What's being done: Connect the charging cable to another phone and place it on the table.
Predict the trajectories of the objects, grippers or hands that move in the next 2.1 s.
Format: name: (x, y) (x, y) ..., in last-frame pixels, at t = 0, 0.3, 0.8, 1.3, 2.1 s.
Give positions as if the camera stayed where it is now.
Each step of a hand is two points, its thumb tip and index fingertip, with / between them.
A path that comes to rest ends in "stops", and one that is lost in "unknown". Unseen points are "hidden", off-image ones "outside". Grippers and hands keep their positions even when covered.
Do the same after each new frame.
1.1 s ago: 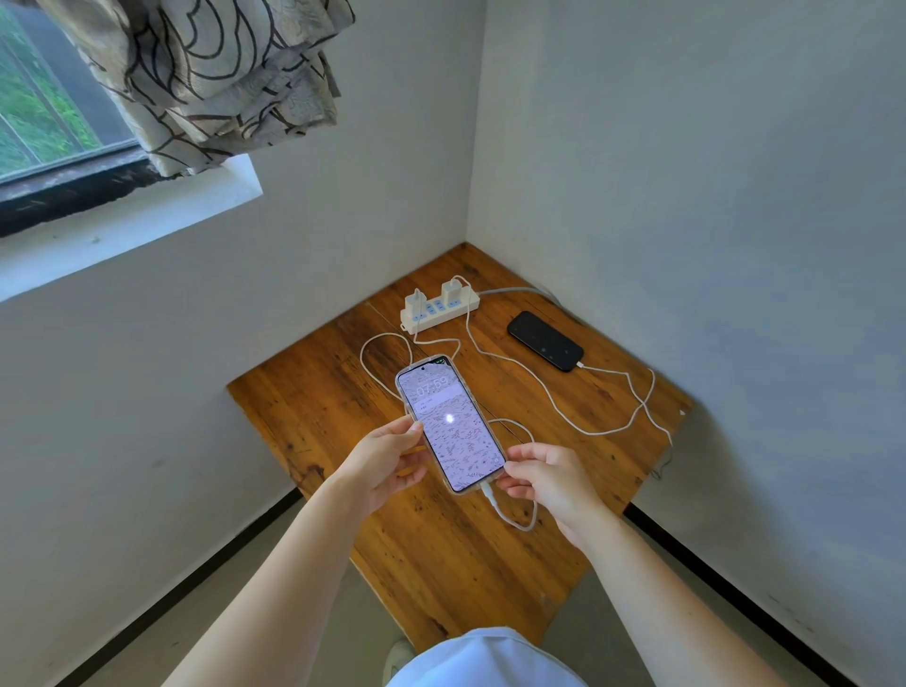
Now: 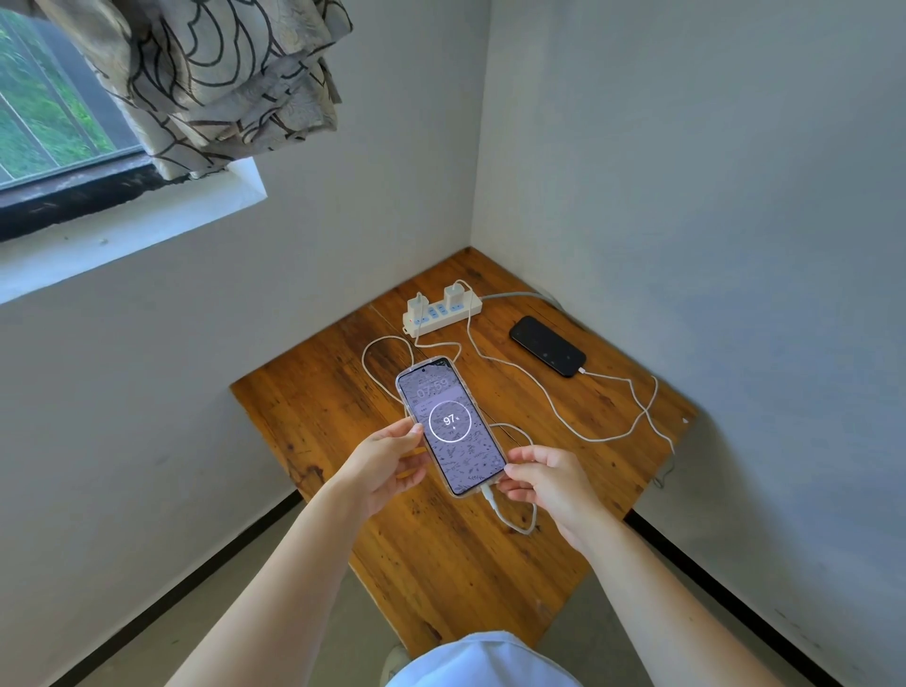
phone with lit purple screen: (450, 425) (451, 430) (447, 474) (426, 448) (423, 433)
white charging cable: (527, 531) (531, 531) (529, 544) (471, 517) (465, 487)
left hand: (424, 432)/(435, 422) (425, 435)/(435, 427) (424, 479)/(427, 473) (407, 442)/(408, 442) (398, 460)/(391, 443)
right hand: (508, 467)/(504, 457) (510, 470)/(505, 459) (501, 501)/(495, 492) (460, 475)/(457, 475) (471, 422)/(473, 420)

